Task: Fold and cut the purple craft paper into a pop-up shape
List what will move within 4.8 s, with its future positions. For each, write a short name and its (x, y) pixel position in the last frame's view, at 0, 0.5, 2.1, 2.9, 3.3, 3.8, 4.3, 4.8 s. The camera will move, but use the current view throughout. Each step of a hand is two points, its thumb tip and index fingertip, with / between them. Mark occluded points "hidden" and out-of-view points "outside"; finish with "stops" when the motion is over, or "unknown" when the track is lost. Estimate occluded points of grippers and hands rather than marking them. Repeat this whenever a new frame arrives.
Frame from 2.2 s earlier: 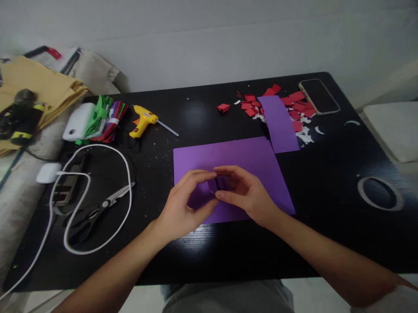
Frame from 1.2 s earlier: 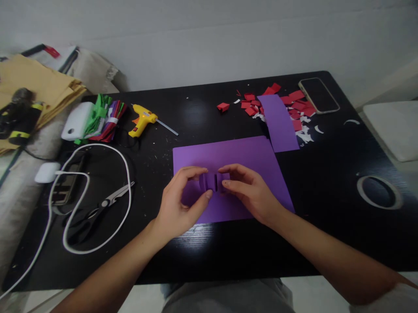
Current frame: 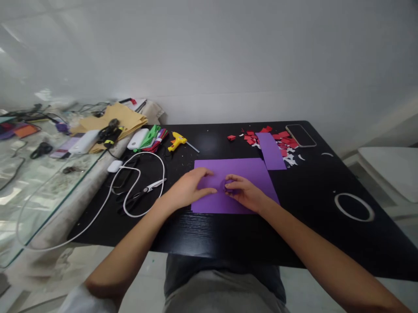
small folded purple paper: (225, 185) (225, 189) (240, 171) (242, 167) (238, 170) stops
black-handled scissors: (144, 191) (144, 191) (184, 185) (216, 182) (217, 181) (219, 177) stops
left hand: (216, 189)/(214, 176) (115, 205)/(118, 202) (188, 205)/(175, 203) (211, 195)/(199, 198) (212, 194)/(202, 195) (215, 192)/(204, 194) stops
right hand: (225, 187)/(226, 180) (224, 188)/(225, 180) (237, 167)/(240, 164) (241, 164)/(246, 160) (238, 169)/(242, 164) stops

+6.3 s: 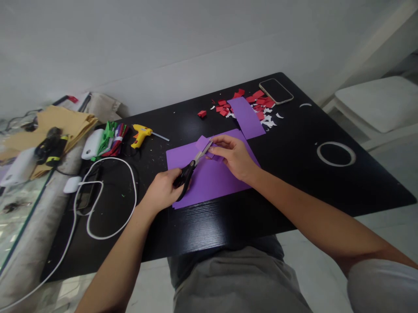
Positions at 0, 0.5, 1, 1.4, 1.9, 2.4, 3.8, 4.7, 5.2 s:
small folded purple paper: (212, 150) (211, 151) (212, 151) (212, 154) (208, 154) (199, 165) (216, 138) (214, 148) (210, 148)
black-handled scissors: (193, 163) (193, 164) (193, 164) (179, 159) (174, 152) (168, 154) (187, 160) (193, 166) (194, 165)
small purple paper scrap: hidden hidden hidden (184, 133) (171, 144) stops
left hand: (189, 181)/(179, 186) (190, 180)/(179, 186) (189, 181)/(180, 188) (186, 175)/(176, 186) (181, 169)/(182, 179) (197, 178)/(183, 171) (189, 179)/(175, 183) (191, 184)/(178, 189) (193, 183)/(180, 188)
right hand: (207, 150)/(210, 143) (207, 149)/(209, 143) (207, 150)/(210, 143) (207, 149)/(208, 146) (204, 156)/(206, 149) (198, 166)/(208, 159) (215, 137)/(220, 133) (209, 147)/(216, 140) (208, 148)/(212, 143)

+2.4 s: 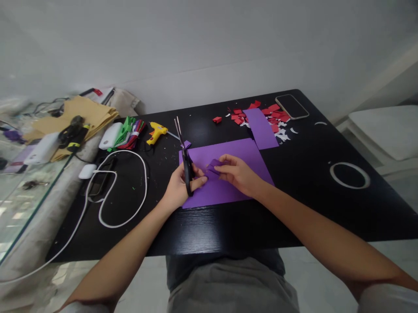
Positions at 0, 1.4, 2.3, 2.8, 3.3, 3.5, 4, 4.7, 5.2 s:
small folded purple paper: (214, 168) (232, 144) (230, 153) (227, 153) (227, 152) (227, 153) (227, 153) (227, 153) (228, 156)
black-handled scissors: (184, 153) (201, 161) (205, 168) (207, 167) stops
left hand: (209, 180)/(196, 172) (201, 180)/(186, 183) (202, 185)/(188, 188) (204, 184)/(191, 187) (203, 183)/(190, 188) (202, 183)/(190, 188) (201, 182)/(190, 188) (198, 183)/(188, 188) (200, 181)/(187, 188)
right hand: (213, 168)/(221, 163) (232, 143)/(236, 139) (226, 151)/(232, 146) (225, 153)/(229, 148) stops

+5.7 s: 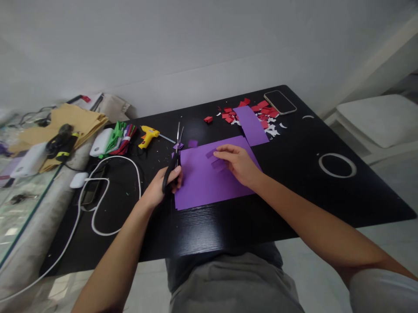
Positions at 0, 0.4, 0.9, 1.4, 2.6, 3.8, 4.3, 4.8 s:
small folded purple paper: (217, 160) (211, 163) (207, 170) (204, 174) (199, 175) stops
black-handled scissors: (176, 153) (181, 152) (183, 159) (179, 161) stops
left hand: (183, 166)/(181, 180) (186, 169)/(179, 171) (173, 171)/(170, 163) (182, 168)/(184, 163) (198, 175)/(197, 172) (192, 174)/(194, 173) (195, 177)/(197, 171) (196, 177)/(195, 174)
right hand: (213, 154)/(217, 151) (209, 165)/(209, 156) (208, 167)/(205, 163) (204, 175)/(202, 167) (200, 180)/(201, 172) stops

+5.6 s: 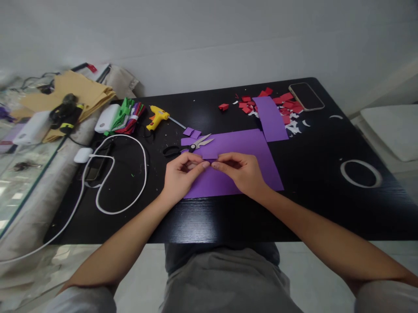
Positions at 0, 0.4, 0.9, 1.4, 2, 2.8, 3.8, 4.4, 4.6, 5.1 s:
left hand: (210, 164)/(203, 164) (211, 163)/(199, 162) (211, 163)/(200, 159) (210, 165)/(201, 158) (210, 165)/(201, 157) (209, 166)/(200, 156) (210, 166)/(201, 157) (210, 168)/(200, 155) stops

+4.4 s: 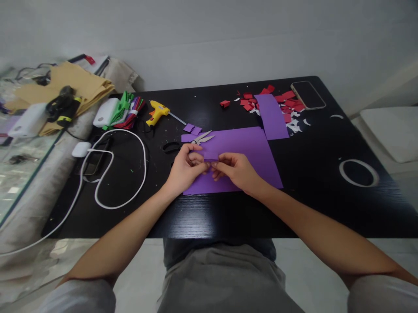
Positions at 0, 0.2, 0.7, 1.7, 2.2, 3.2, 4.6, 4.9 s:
left hand: (210, 165)/(201, 151) (210, 165)/(200, 151) (211, 162)/(200, 150) (205, 159)/(208, 156) (212, 163)/(208, 159) (213, 160)/(201, 152) (213, 158)/(209, 171) (210, 165)/(210, 160)
right hand: (207, 164)/(213, 167) (207, 163)/(215, 167) (209, 161)/(216, 166) (214, 160)/(212, 157) (214, 162)/(214, 158) (211, 162)/(219, 151) (212, 161)/(221, 156) (215, 158)/(220, 157)

